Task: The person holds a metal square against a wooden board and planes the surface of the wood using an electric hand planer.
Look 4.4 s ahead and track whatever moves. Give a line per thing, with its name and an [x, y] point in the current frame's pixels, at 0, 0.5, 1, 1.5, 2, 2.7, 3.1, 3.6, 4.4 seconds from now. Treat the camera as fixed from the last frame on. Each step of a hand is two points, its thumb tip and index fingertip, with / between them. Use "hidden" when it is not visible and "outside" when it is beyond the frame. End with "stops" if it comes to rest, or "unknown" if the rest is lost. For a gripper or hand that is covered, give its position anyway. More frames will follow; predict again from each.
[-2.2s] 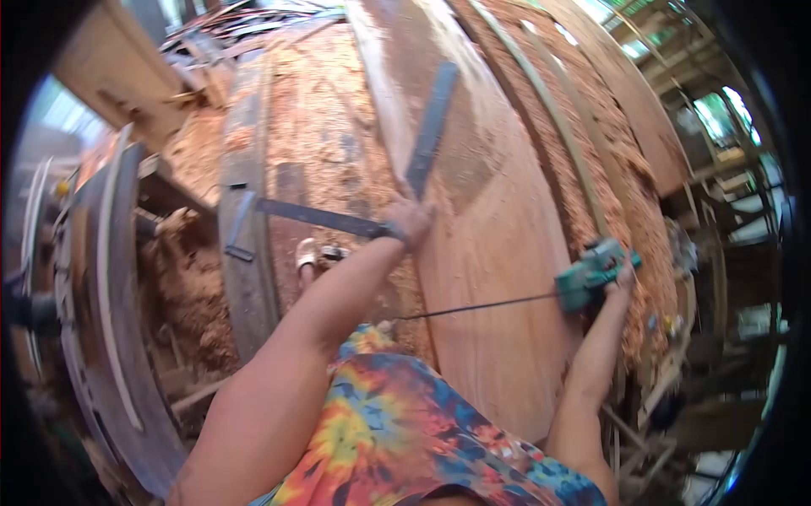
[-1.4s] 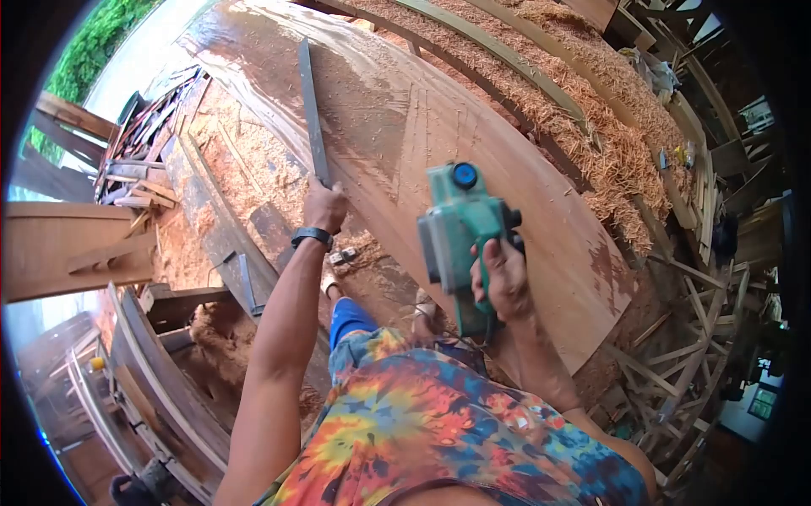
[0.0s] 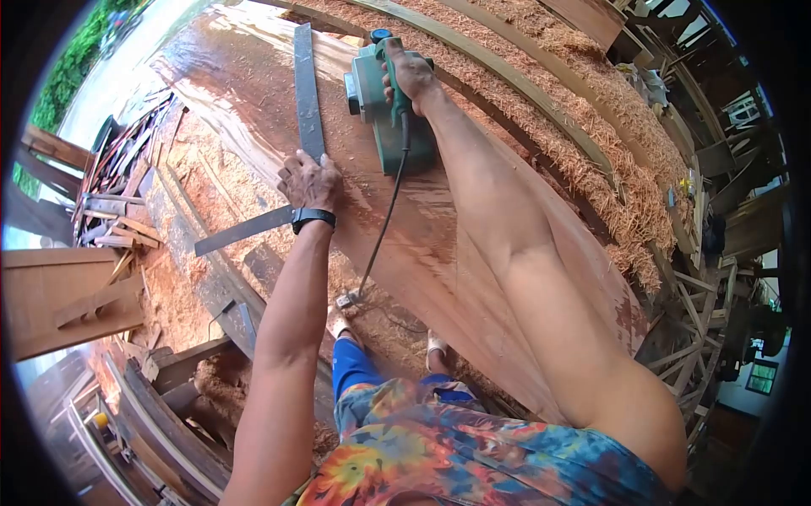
green electric hand planer: [385, 96] [394, 206] [388, 147] [396, 136] [379, 206] [383, 155] [365, 219] [387, 119] [356, 106]
dark metal L-shaped square: [309, 114] [309, 108] [309, 107] [310, 113] [309, 111] [308, 109] [307, 106] [305, 109] [288, 92]
left hand: [324, 156]/[301, 156] [329, 155]/[307, 139] stops
right hand: [387, 40]/[382, 71] [418, 204]/[403, 220] [414, 139]/[400, 159] [411, 99]/[395, 128] [397, 216]/[382, 227] [406, 136]/[390, 160] [381, 236]/[368, 243] [413, 83]/[403, 110] [377, 73]/[371, 101]

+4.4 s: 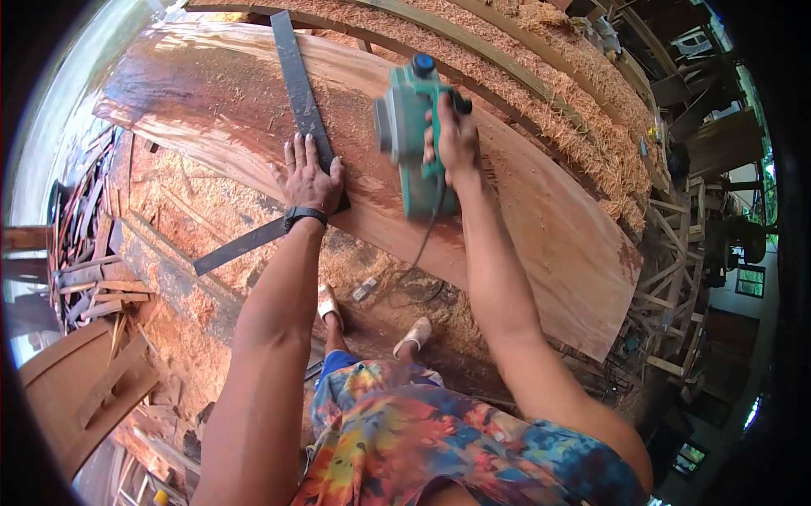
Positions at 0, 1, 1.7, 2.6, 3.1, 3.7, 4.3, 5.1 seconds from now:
green electric hand planer: [419, 126] [411, 168] [423, 228] [403, 106] [424, 245] [409, 175] [400, 121] [417, 231]
right hand: [445, 95]/[429, 119] [437, 156]/[419, 177] [447, 237]/[431, 245] [420, 63]/[407, 90] [441, 258]/[430, 267] [426, 171]/[412, 188] [408, 72]/[399, 100] [432, 247]/[421, 253]

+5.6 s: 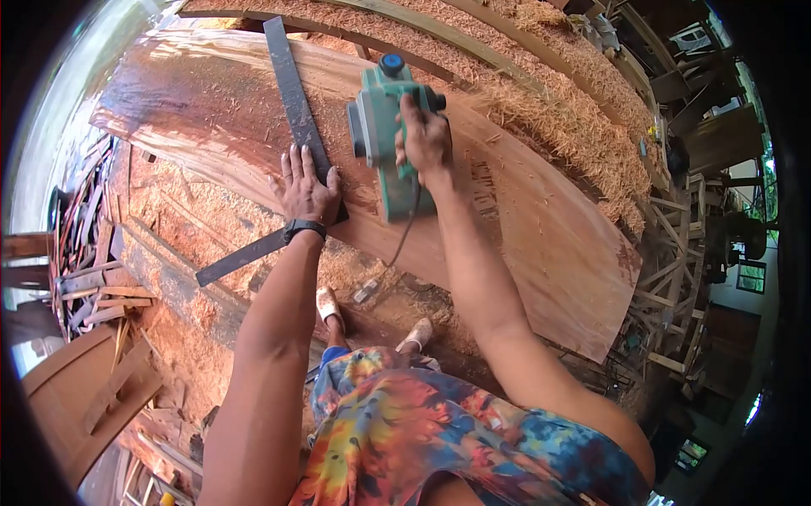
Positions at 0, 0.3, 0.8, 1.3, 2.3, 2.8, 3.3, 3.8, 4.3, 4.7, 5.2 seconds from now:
green electric hand planer: [394, 125] [392, 109] [420, 273] [399, 154] [424, 282] [399, 168] [388, 119] [467, 286] [442, 160] [440, 160] [462, 291]
right hand: [406, 97]/[397, 124] [402, 67]/[391, 96] [442, 297]/[424, 297] [416, 135]/[403, 159] [443, 309]/[430, 308] [417, 154]/[406, 178] [399, 71]/[391, 99] [500, 315]/[478, 311] [465, 137]/[450, 158] [461, 124]/[442, 145] [491, 320]/[468, 309]

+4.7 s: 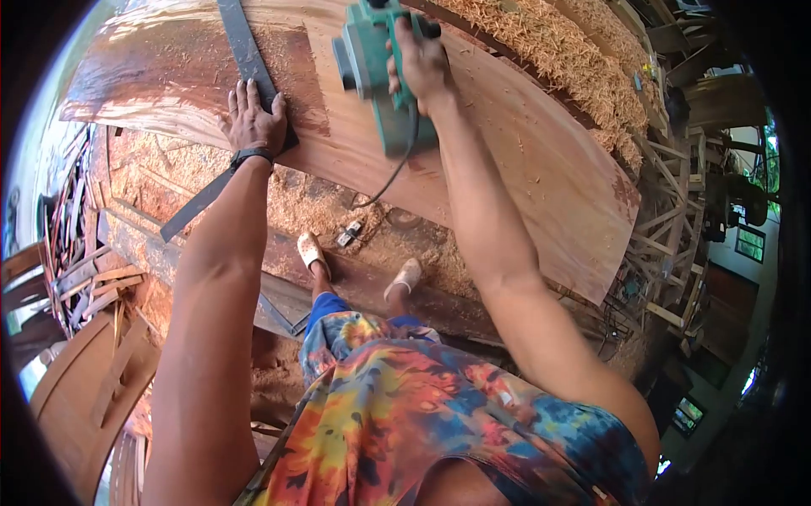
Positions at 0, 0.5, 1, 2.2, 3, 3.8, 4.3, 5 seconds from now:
green electric hand planer: [384, 63] [422, 206] [377, 51] [393, 78] [425, 215] [379, 40] [406, 179] [382, 63]
right hand: [400, 21]/[387, 50] [457, 238]/[432, 229] [402, 17]/[390, 47] [418, 60]/[406, 84] [447, 251]/[436, 251] outside/[391, 23] [439, 194]/[419, 203] [405, 35]/[395, 62]

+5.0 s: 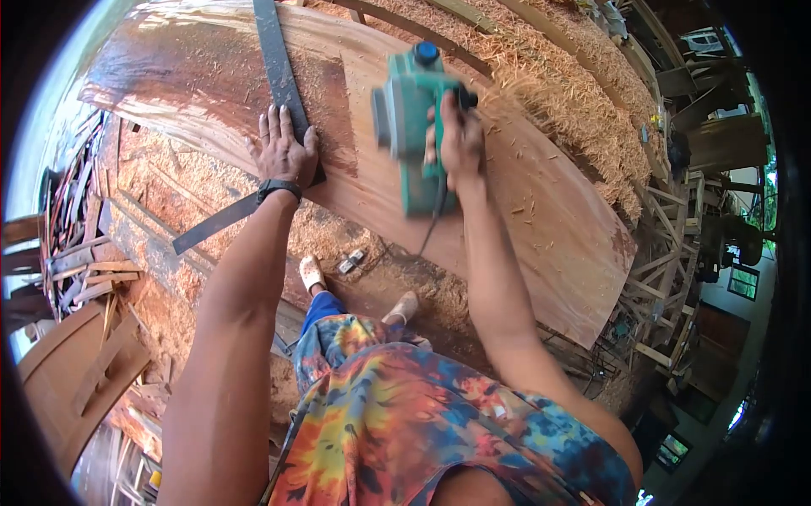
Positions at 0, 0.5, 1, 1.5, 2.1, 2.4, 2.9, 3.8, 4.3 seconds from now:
green electric hand planer: [421, 118] [419, 162] [426, 252] [406, 104] [414, 228] [415, 268] [387, 110] [412, 258] [386, 116]
right hand: [448, 95]/[431, 117] [446, 143]/[430, 162] [446, 291]/[427, 283] [431, 72]/[416, 98] [436, 238]/[418, 242] [433, 307]/[417, 298] [397, 84]/[395, 106] [422, 297]/[416, 291] [397, 93]/[394, 117]

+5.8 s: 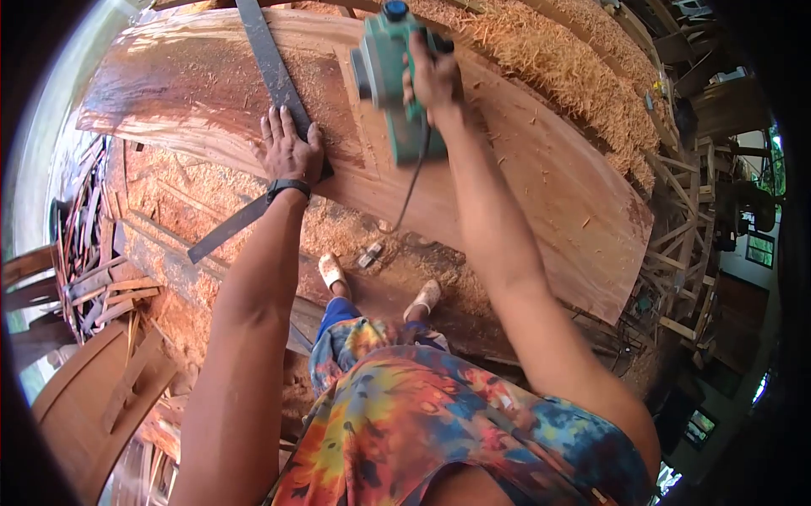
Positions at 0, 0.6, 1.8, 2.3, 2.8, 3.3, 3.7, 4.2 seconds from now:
green electric hand planer: [399, 72] [438, 252] [407, 92] [437, 233] [406, 82] [420, 159] [438, 256] [403, 100]
right hand: [413, 35]/[405, 64] [455, 272]/[442, 275] [420, 48]/[409, 79] [463, 256]/[444, 257] [420, 44]/[409, 71] [436, 140]/[425, 163] [455, 290]/[444, 284] [411, 73]/[407, 99]

